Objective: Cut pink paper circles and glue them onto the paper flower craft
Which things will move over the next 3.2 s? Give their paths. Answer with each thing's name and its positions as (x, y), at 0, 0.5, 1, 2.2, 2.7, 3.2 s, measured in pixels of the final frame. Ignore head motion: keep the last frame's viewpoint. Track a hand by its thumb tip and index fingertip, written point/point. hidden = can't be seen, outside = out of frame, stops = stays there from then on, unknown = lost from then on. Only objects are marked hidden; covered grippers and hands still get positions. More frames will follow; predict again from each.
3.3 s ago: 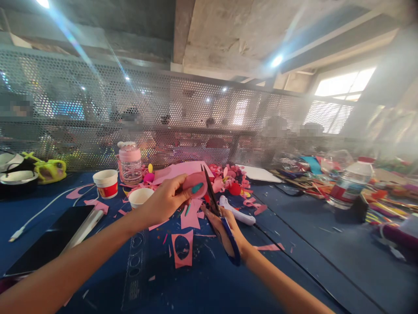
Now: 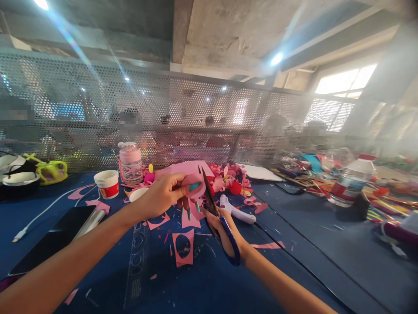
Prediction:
left hand: (195, 189)/(194, 193) (196, 188)/(194, 192) (197, 185)/(191, 191) (193, 180)/(187, 190) (194, 178)/(188, 186) (199, 189)/(193, 195)

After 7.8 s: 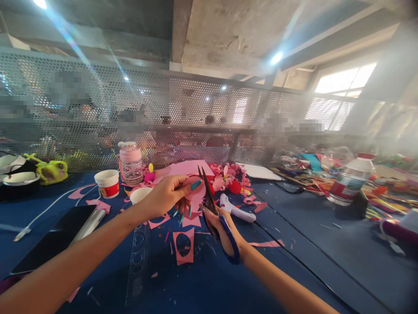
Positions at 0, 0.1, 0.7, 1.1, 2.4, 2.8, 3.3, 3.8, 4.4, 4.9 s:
blue-handled scissors: (215, 212) (215, 212) (215, 212) (214, 212) (212, 212) (211, 213) (212, 211) (204, 222) (190, 217) (179, 209)
pink paper circle: (194, 188) (194, 189) (193, 189) (192, 189) (188, 188) (185, 187) (186, 185) (185, 192) (174, 197) (176, 195)
left hand: (199, 188)/(191, 194) (200, 188)/(192, 194) (198, 187)/(189, 195) (195, 188)/(185, 196) (193, 191)/(189, 196) (192, 192)/(191, 194) (192, 188)/(186, 191) (189, 192)/(186, 194) (176, 191)/(172, 201) (175, 191)/(174, 202)
right hand: (202, 205)/(211, 222) (202, 205)/(212, 220) (204, 206)/(202, 216) (203, 208)/(204, 219) (199, 211)/(203, 223) (198, 212)/(204, 223) (198, 208)/(213, 220) (199, 222)/(204, 226) (191, 227)/(189, 223) unknown

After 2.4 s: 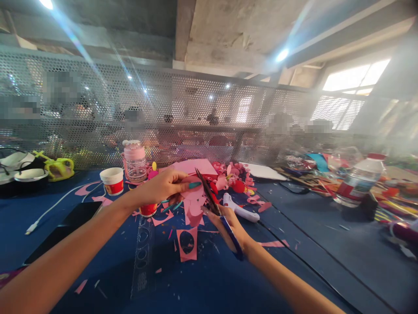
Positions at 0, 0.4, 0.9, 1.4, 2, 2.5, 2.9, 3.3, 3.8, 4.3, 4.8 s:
blue-handled scissors: (217, 210) (216, 211) (217, 210) (208, 220) (194, 215) (183, 207) (183, 207) (183, 207) (184, 213) (186, 201) (184, 199)
pink paper circle: (192, 186) (190, 185) (191, 184) (188, 190) (178, 195) (180, 193) (195, 213) (179, 195) (180, 194) (211, 251) (210, 254)
left hand: (197, 189)/(194, 194) (196, 190)/(196, 193) (196, 186)/(190, 189) (193, 191)/(190, 192) (180, 189)/(176, 199) (179, 190)/(178, 200) (197, 211)/(190, 217) (178, 189)/(175, 199) (179, 194)/(178, 204) (208, 253)/(206, 250) (210, 254)/(198, 251)
right hand: (203, 210)/(207, 221) (202, 211)/(208, 222) (202, 207)/(217, 219) (202, 221)/(207, 224) (194, 225)/(193, 221) unknown

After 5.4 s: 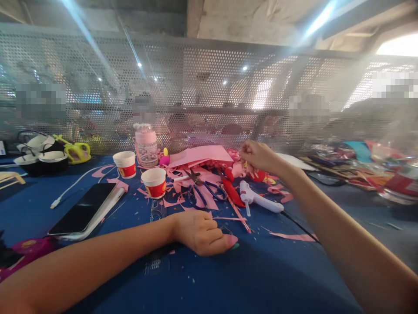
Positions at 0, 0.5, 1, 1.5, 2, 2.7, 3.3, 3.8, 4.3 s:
pink paper circle: (231, 241) (219, 226) (190, 179) (200, 188) (202, 189) stops
large pink paper sheet: (201, 155) (201, 155) (201, 155) (201, 155) (192, 155) (216, 120) (218, 109) (210, 144) (202, 150)
left hand: (229, 241)/(220, 238) (222, 226)/(210, 228) (188, 173)/(185, 183) (199, 181)/(197, 190) (201, 179)/(199, 190) (200, 182)/(197, 191) (201, 182)/(198, 191) (202, 181)/(199, 191) (203, 181)/(202, 191)
right hand: (242, 155)/(242, 156) (242, 151)/(244, 152) (242, 151)/(247, 151) (254, 133)/(257, 121) (206, 159)/(196, 146) (236, 115)/(229, 102) (237, 108)/(230, 95) (217, 148)/(223, 135) (207, 156)/(210, 149)

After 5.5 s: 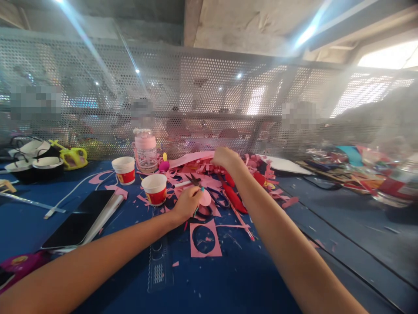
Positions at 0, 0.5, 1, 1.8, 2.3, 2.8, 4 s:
bunch of pink paper scraps: hidden hidden (177, 171) (213, 125) (222, 132) (219, 129) (213, 131)
right hand: (214, 160)/(214, 158) (165, 190)/(157, 171) (173, 175)/(170, 173) (222, 118)/(220, 113) (227, 119)/(226, 113) (233, 129)/(235, 127) (220, 130)/(227, 132)

